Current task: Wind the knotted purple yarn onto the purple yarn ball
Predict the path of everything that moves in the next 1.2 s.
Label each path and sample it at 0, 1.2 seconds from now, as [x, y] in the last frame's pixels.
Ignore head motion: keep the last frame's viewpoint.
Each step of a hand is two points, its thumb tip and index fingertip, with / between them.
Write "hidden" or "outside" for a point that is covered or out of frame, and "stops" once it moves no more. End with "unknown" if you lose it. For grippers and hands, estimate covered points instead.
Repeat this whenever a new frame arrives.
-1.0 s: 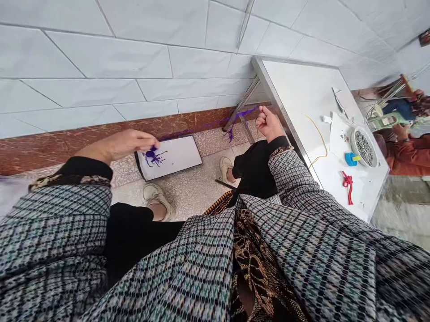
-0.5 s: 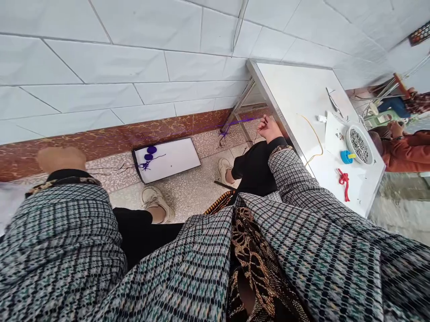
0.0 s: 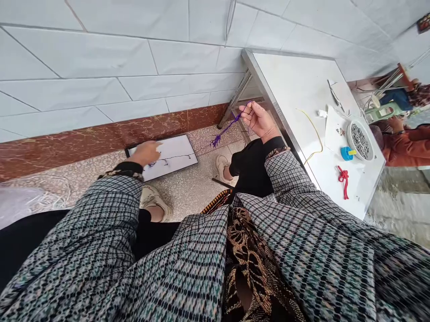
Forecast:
left hand: [171, 149]/[173, 139] [214, 133]/[216, 135]

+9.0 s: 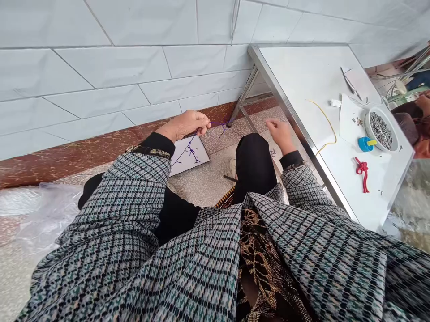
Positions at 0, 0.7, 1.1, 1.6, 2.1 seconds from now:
knotted purple yarn strand: [222, 126] [222, 134] [210, 120] [211, 110] [227, 134]
left hand: [210, 124]/[208, 128] [206, 152]/[205, 157] [187, 124]/[179, 132] [175, 111]/[176, 119] [199, 133]/[195, 142]
right hand: [251, 115]/[249, 116] [237, 95]/[241, 106] [260, 103]/[267, 114] [270, 109]/[277, 117] [286, 136]/[292, 144]

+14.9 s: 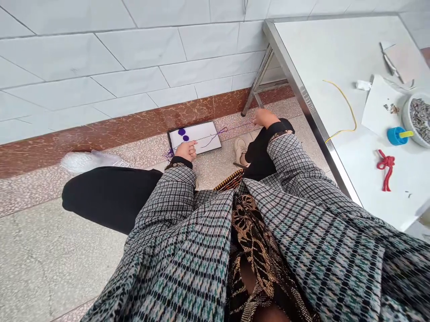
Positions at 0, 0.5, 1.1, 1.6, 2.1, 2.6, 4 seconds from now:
knotted purple yarn strand: [218, 133] [229, 131] [234, 146] [210, 132] [206, 130] [205, 126] [206, 137]
left hand: [199, 142]/[196, 143] [196, 137]/[196, 138] [201, 125]/[202, 129] [184, 118]/[184, 121] [176, 112]/[170, 121] [207, 128]/[206, 135] [205, 141]/[203, 143]
right hand: [253, 123]/[254, 123] [276, 105]/[270, 111] [299, 170]/[305, 170] [238, 145]/[222, 148] [228, 128]/[229, 133] [212, 111]/[211, 115] [209, 134]/[208, 139]

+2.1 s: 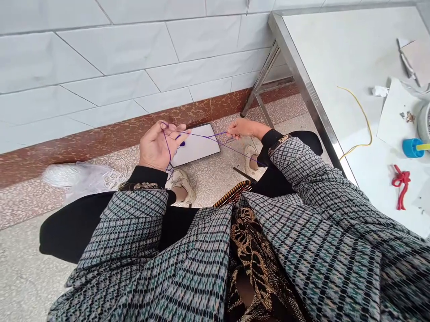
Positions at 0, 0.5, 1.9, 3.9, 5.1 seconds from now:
knotted purple yarn strand: [205, 137] [203, 131] [204, 143] [198, 133] [192, 142]
left hand: [171, 120]/[164, 130] [206, 135]/[205, 142] [204, 149]/[202, 150] [197, 147]/[199, 149] [194, 139]/[185, 144]
right hand: [228, 132]/[229, 138] [210, 114]/[208, 118] [208, 140]/[207, 144] unknown

